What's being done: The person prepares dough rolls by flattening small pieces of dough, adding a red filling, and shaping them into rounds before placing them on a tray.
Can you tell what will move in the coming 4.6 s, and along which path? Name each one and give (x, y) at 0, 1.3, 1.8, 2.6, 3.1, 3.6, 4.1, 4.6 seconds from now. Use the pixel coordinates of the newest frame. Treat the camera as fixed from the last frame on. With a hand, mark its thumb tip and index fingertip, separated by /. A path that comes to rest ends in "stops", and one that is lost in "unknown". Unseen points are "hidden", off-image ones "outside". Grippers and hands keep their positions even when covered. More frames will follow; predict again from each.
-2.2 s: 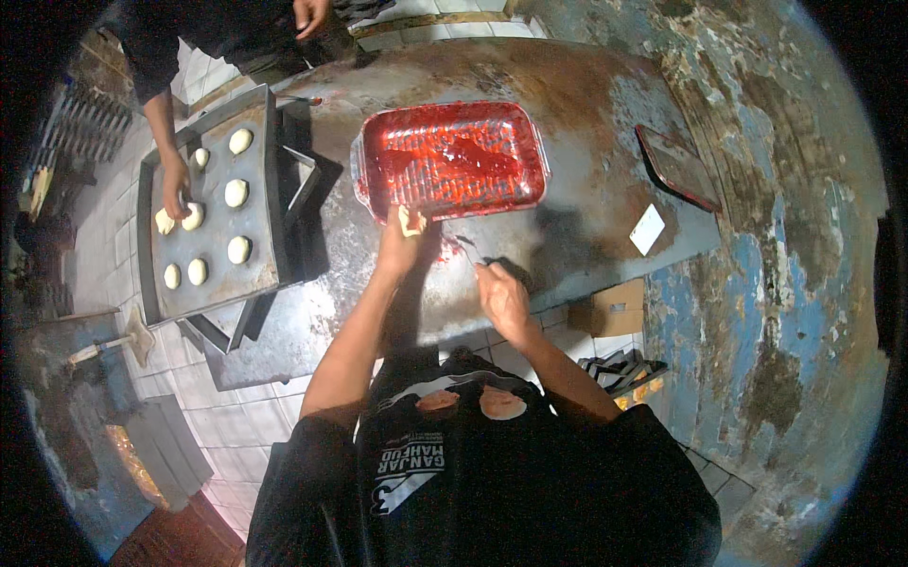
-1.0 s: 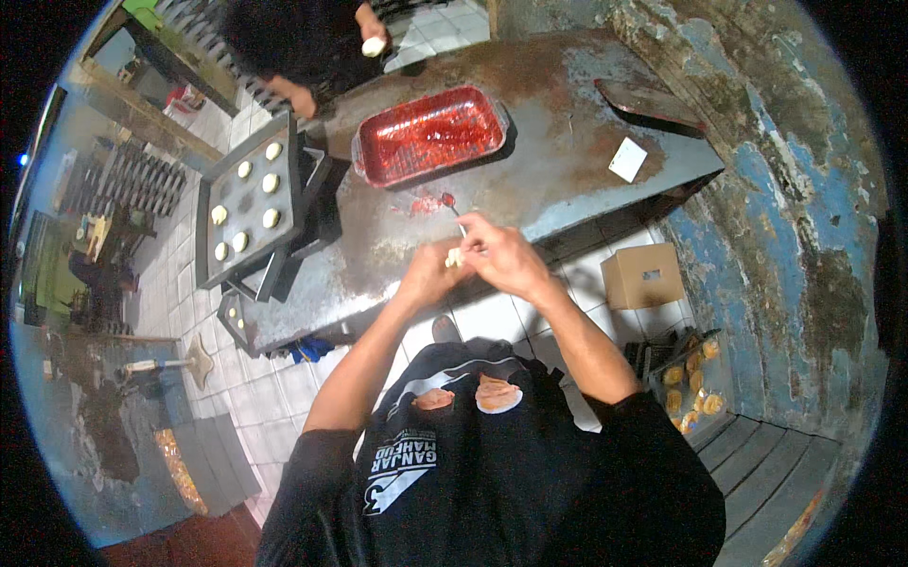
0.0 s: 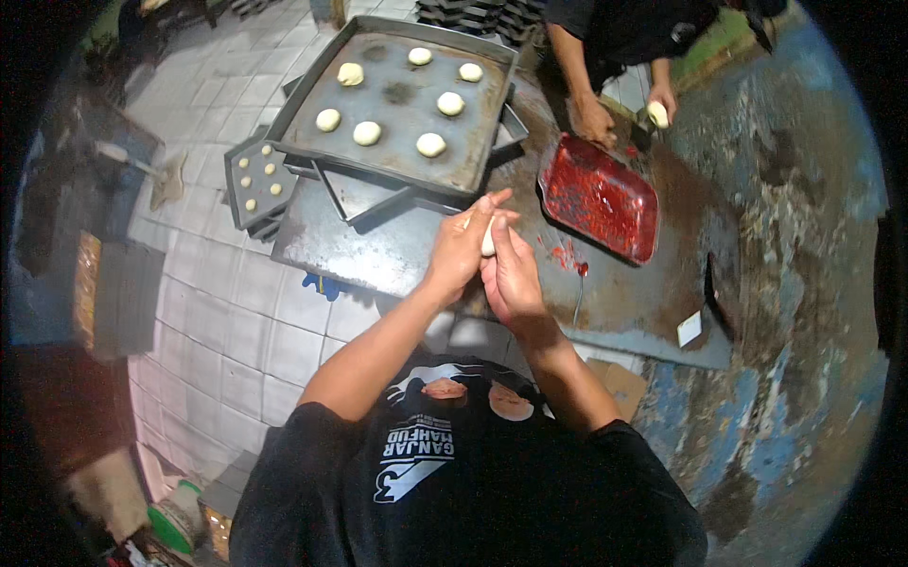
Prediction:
metal spoon: (580, 291) (580, 291) (580, 291) (580, 291) (580, 291) (596, 242) (584, 222) (573, 258)
pale dough piece: (490, 237) (371, 69) (378, 77) (393, 92) stops
pale dough piece: (349, 74) (349, 74) (360, 99) (545, 275) (530, 323) (549, 216) (541, 188) (540, 211)
left hand: (491, 198)/(506, 199) (291, 171)/(289, 156) (309, 170)/(311, 156) (538, 250)/(542, 268) (530, 337)/(534, 317) (561, 232)/(562, 208) (554, 200)/(551, 180) (545, 216)/(541, 201)
right hand: (505, 216)/(476, 210) (359, 73)/(366, 59) (359, 82)/(345, 72) (544, 286)/(541, 272) (551, 326)/(554, 319) (596, 255)/(594, 258) (587, 229)/(585, 237) (570, 278)/(573, 266)

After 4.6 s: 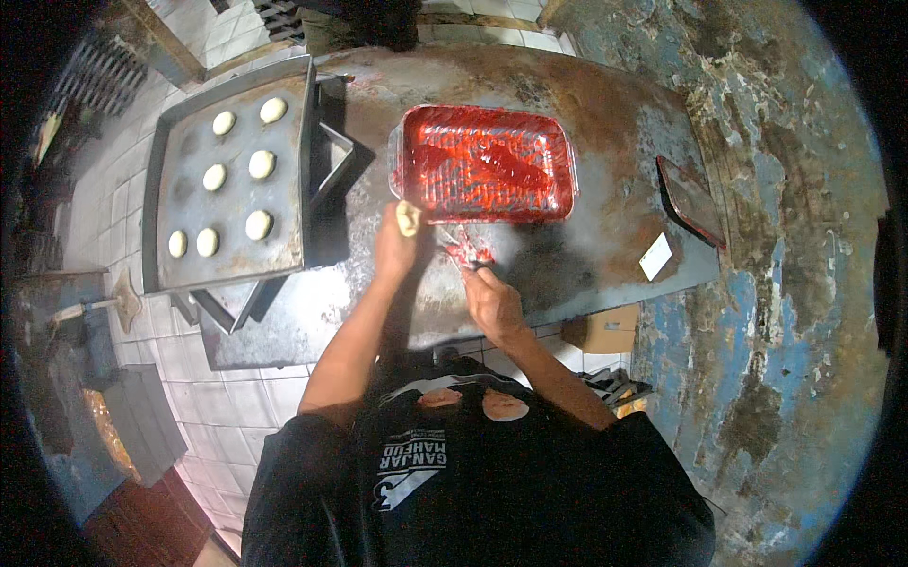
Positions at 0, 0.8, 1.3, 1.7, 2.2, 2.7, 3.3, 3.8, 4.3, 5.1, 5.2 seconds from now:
metal spoon: (467, 255) (446, 282) stops
square metal baking tray: (230, 181) (230, 181) (230, 181) (230, 181) (230, 181) (230, 181) (230, 181) (230, 181) (237, 196) (222, 203) (216, 205)
pale dough piece: (214, 177) (214, 177) (214, 177) (214, 177) (214, 177) (214, 177) (214, 177) (214, 177) (214, 177) (210, 199) (204, 199)
pale dough piece: (409, 218) (438, 367) (370, 415) (304, 433) (273, 393) (203, 357) (190, 199) (176, 208) stops
left hand: (416, 221)/(406, 206) (479, 366)/(478, 348) (402, 427)/(410, 398) (337, 452)/(331, 399) (246, 393)/(250, 335) (178, 363)/(182, 320) (159, 376)/(155, 365) (144, 288)/(143, 275) (161, 265)/(169, 267) (171, 263)/(182, 267) (172, 264)/(183, 267)
right hand: (466, 285)/(465, 270) (474, 369)/(489, 350) (409, 431)/(412, 391) (312, 437)/(285, 404) (269, 386)/(254, 377) (199, 339)/(192, 336) (187, 212)/(187, 183) (163, 246)/(173, 232) (469, 292)/(484, 275) (264, 237)/(285, 197) (250, 234)/(265, 196)

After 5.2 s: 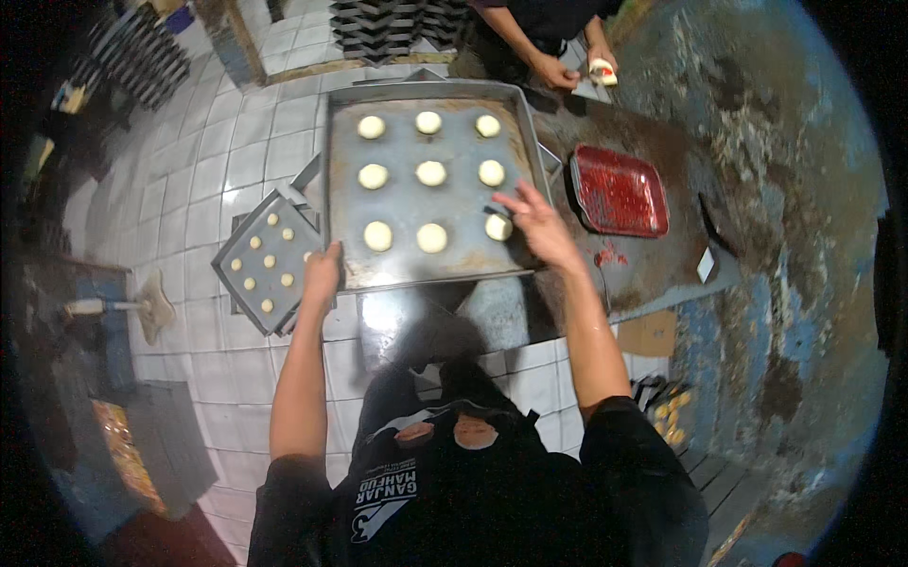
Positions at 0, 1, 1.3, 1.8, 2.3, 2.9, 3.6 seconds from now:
square metal baking tray: (430, 184) (223, 366) (220, 313) (247, 262) (252, 258) (257, 252) (273, 250)
pale dough piece: (430, 173) (212, 374) (212, 316) (245, 261) (251, 257) (257, 253) (273, 251)
pale dough piece: (372, 176) (207, 411) (217, 351) (257, 290) (252, 284) (257, 281) (272, 281)
left hand: (342, 239)/(337, 249) (262, 460)/(262, 455) (267, 389)/(268, 385) (303, 311)/(303, 318) (240, 352)/(242, 348) (271, 397)/(263, 384) (262, 399)/(258, 387)
right hand: (522, 212)/(523, 186) (358, 371)/(343, 360) (348, 333)/(342, 315) (342, 338)/(341, 323) (344, 327)/(351, 319) (292, 286)/(305, 282) (285, 285)/(287, 268)

